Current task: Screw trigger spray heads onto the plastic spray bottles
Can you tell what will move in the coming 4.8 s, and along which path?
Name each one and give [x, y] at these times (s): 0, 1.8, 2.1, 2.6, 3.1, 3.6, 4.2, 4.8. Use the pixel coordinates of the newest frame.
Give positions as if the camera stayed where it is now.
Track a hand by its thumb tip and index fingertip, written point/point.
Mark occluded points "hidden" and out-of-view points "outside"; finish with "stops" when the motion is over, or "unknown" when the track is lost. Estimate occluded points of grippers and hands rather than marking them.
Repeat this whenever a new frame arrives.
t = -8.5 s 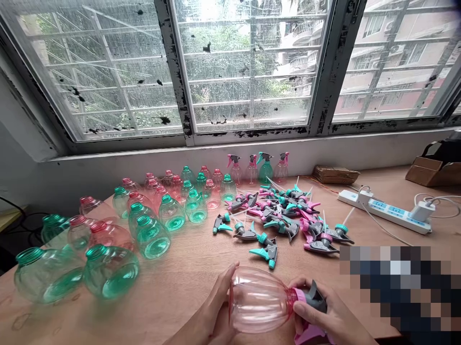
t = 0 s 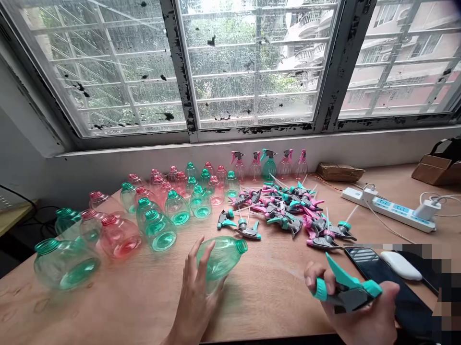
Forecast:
green translucent bottle: [218, 259] [251, 284] [246, 284] [246, 280] [245, 287] [249, 278] [255, 271] [254, 276]
teal and gray trigger spray head: [349, 290] [308, 278] [306, 290] [305, 288] [307, 293] [306, 284] [313, 274] [310, 277]
right hand: [398, 289]/[331, 296] [285, 281]/[281, 270] [280, 293]/[275, 279] [280, 293]/[275, 279] [280, 295]/[273, 281] [283, 290]/[282, 288] [291, 276]/[287, 269] [289, 285]/[283, 273]

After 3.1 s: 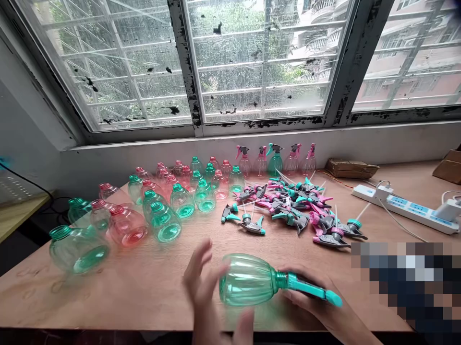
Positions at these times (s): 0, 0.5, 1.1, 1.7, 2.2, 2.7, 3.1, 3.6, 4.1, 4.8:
green translucent bottle: [248, 280] [251, 271] [258, 265] [257, 270] [258, 272] stops
teal and gray trigger spray head: [311, 289] [311, 281] [318, 270] [315, 273] [317, 271] [319, 268] [318, 272] stops
right hand: [283, 289]/[277, 276] [287, 284]/[286, 282] [295, 271]/[291, 265] [292, 280]/[287, 268] [294, 279]/[291, 275] [295, 273]/[291, 267] [295, 277]/[290, 273] stops

